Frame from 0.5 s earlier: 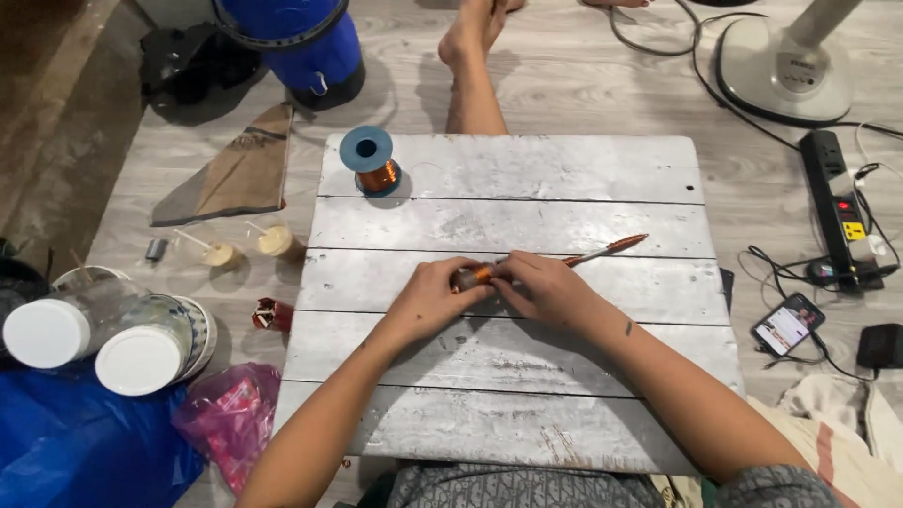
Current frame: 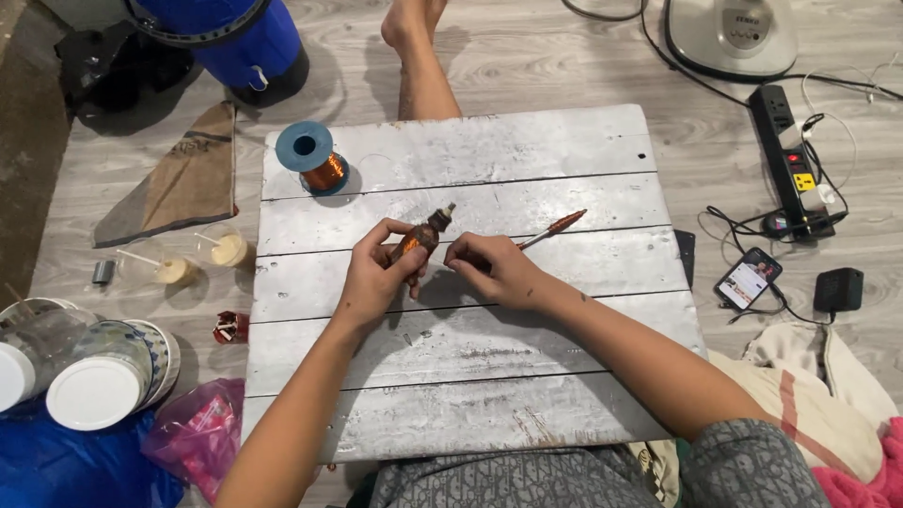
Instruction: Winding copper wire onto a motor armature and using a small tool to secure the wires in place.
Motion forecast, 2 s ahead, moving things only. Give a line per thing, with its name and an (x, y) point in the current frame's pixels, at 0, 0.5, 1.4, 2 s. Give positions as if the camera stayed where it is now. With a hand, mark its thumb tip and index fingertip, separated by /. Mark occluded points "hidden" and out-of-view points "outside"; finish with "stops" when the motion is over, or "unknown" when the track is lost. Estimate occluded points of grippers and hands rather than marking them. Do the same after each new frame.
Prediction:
motor armature with copper windings: (418, 243) (444, 274) (424, 245) (437, 282)
orange and silver pen-like tool: (545, 234) (520, 208) stops
left hand: (426, 247)/(419, 233) (454, 292)/(440, 264) (442, 261)/(423, 234) (437, 299)/(438, 266)
right hand: (453, 264)/(454, 265) (467, 255)/(467, 252) (453, 257)/(444, 254) (448, 268)/(446, 262)

